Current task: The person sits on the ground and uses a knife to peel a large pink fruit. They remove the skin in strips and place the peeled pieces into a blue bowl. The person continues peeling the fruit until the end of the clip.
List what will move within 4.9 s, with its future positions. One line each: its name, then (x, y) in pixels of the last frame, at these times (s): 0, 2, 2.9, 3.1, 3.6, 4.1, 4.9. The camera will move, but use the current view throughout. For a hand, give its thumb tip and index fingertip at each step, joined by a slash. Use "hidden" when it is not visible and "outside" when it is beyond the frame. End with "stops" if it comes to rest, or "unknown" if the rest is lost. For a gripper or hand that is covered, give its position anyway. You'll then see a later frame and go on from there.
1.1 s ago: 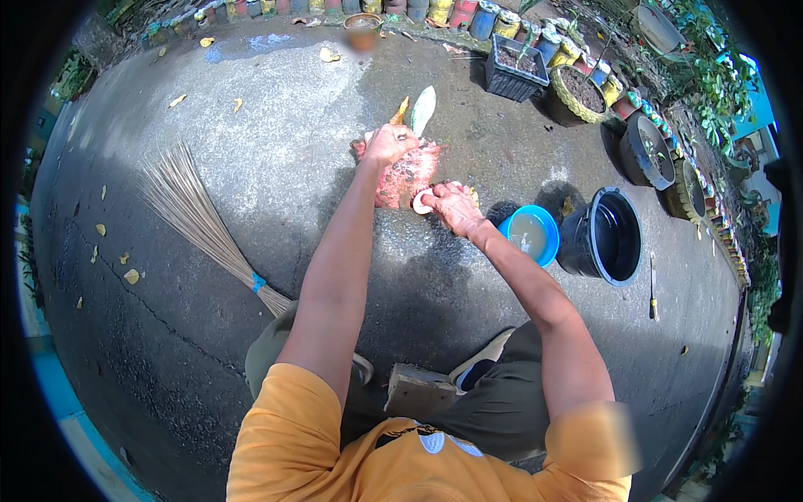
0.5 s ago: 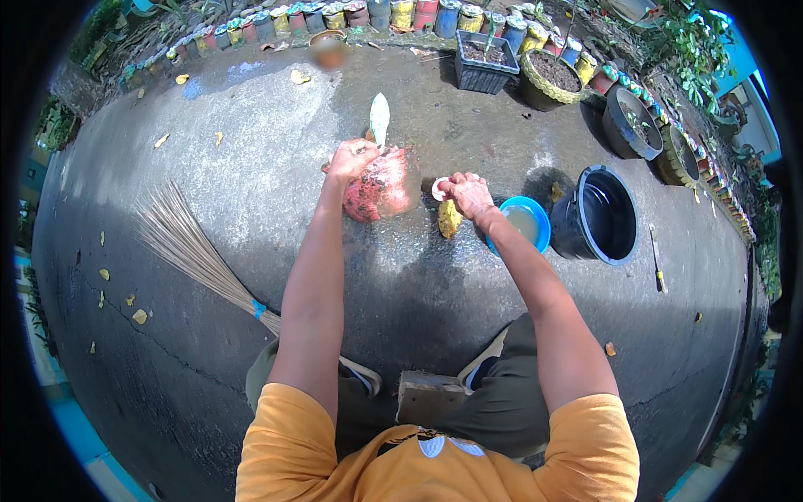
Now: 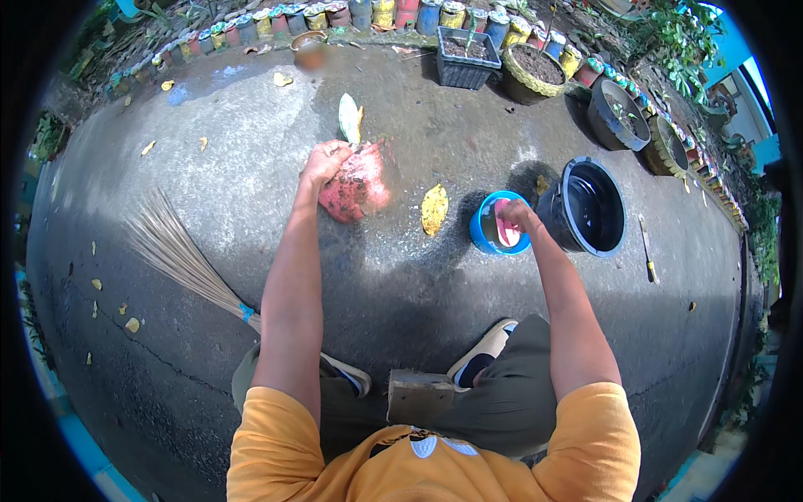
pink scrub brush: (507, 222) (367, 193) (499, 227) (501, 224) (516, 221) (371, 175) (386, 203)
left hand: (350, 151)/(351, 150) (357, 125)/(370, 145) (361, 123)/(367, 141) (364, 122)/(369, 139) (366, 122)/(371, 142) (369, 120)/(382, 142) (368, 126)/(375, 145)
right hand: (493, 212)/(498, 215) (376, 199)/(368, 190) (496, 232)/(492, 226) (498, 230)/(495, 224) (500, 222)/(501, 223) (390, 182)/(377, 175) (396, 213)/(385, 206)

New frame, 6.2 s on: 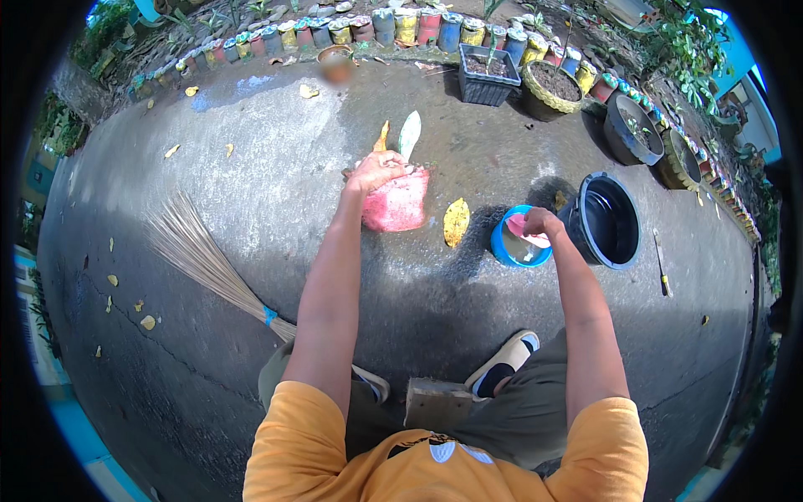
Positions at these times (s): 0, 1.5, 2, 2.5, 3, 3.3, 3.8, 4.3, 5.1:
pink flower pot with a plant: (395, 200) (376, 209) (379, 207) stops
pink scrub brush: (526, 230) (398, 194) (428, 190) (396, 198) (391, 199) (389, 210) (405, 212) (415, 206) (404, 207)
left hand: (405, 171)/(404, 163) (381, 180)/(380, 177) (380, 179)/(379, 178) (384, 177)/(382, 175) stops
right hand: (524, 238)/(525, 228) (404, 208)/(402, 196) (417, 204)/(418, 194) (400, 212)/(401, 202) (401, 214)/(399, 204) (401, 224)/(398, 213) (408, 223)/(405, 214) (413, 217)/(412, 208) (403, 222)/(399, 211)

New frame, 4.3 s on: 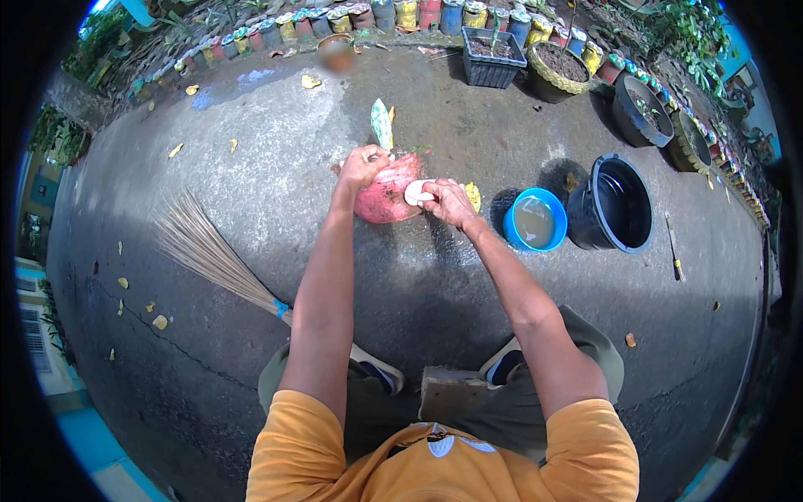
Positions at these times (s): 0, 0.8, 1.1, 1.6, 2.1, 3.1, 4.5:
pink scrub brush: (424, 192) (413, 194) (406, 198) (401, 202) (416, 203) (433, 205) (417, 161)
right hand: (422, 204)/(421, 194) (413, 209)/(408, 198) (405, 213)/(403, 202) (400, 218)/(394, 206) (410, 217)/(408, 206) (420, 217)/(417, 206) (414, 158)/(418, 147)

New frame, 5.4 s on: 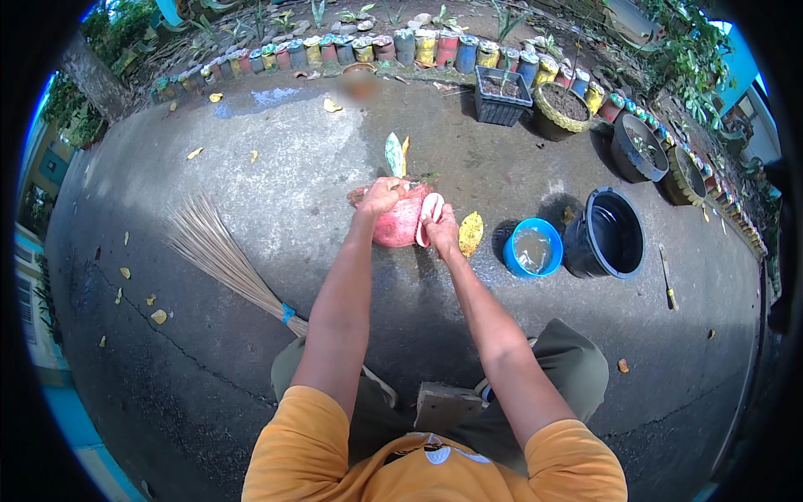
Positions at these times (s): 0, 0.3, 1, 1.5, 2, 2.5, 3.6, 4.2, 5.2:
pink scrub brush: (429, 218) (526, 231) (493, 207) (430, 199) (419, 197) (419, 194) (422, 186) (436, 193) (396, 220)
left hand: (405, 188)/(407, 184) (406, 200)/(400, 193) (402, 167)/(402, 190) (412, 161)/(413, 181) (403, 159)/(406, 181) (408, 191)/(411, 183) (402, 191)/(400, 185) (414, 193)/(412, 186) (390, 198)/(389, 191)
right hand: (422, 217)/(436, 207) (523, 225)/(532, 226) (488, 203)/(496, 197) (419, 201)/(439, 184) (414, 203)/(429, 181) (414, 194)/(432, 172) (418, 192)/(438, 169) (428, 195)/(451, 177) (383, 221)/(407, 204)

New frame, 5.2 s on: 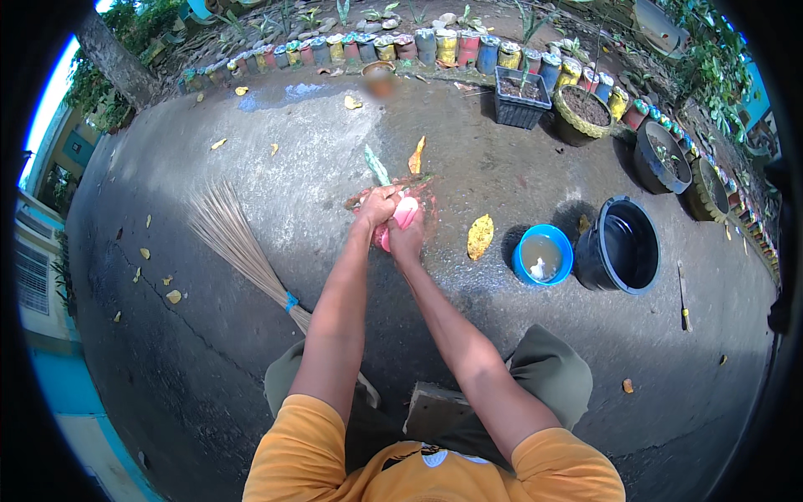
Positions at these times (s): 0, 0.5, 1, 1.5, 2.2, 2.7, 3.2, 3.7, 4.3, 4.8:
pink scrub brush: (403, 218) (405, 221) (408, 225) (540, 263) (399, 209) (399, 204) (411, 203) (426, 207) (413, 217) (403, 235)
left hand: (399, 196)/(399, 189) (396, 202)/(395, 196) (403, 199)/(402, 193) (401, 202)/(403, 198) (403, 178)/(407, 192) (395, 170)/(402, 188) (409, 171)/(408, 185) (411, 190)/(408, 186) stops
right hand: (390, 218)/(416, 203) (401, 214)/(420, 202) (403, 220)/(423, 206) (553, 251)/(546, 251) (419, 219)/(411, 207) (413, 213)/(404, 206) (421, 214)/(411, 207) (425, 218)/(418, 209) (419, 230)/(411, 222) (411, 243)/(402, 237)

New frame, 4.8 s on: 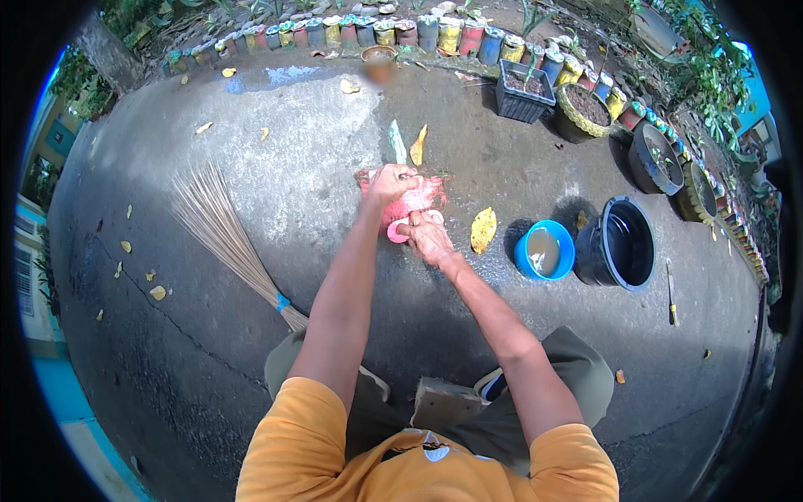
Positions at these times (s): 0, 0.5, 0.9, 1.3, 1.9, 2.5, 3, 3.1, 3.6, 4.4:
pink scrub brush: (409, 227) (544, 236) (541, 261) (545, 201) (421, 212) (422, 193) (421, 193) (422, 189) (426, 191) (557, 260)
right hand: (417, 236)/(408, 229) (546, 227)/(548, 228) (554, 248)/(544, 245) (528, 203)/(543, 200) (417, 217)/(432, 193) (418, 206)/(433, 181) (417, 207)/(434, 179) (418, 203)/(433, 175) (423, 204)/(437, 176) (559, 249)/(571, 257)

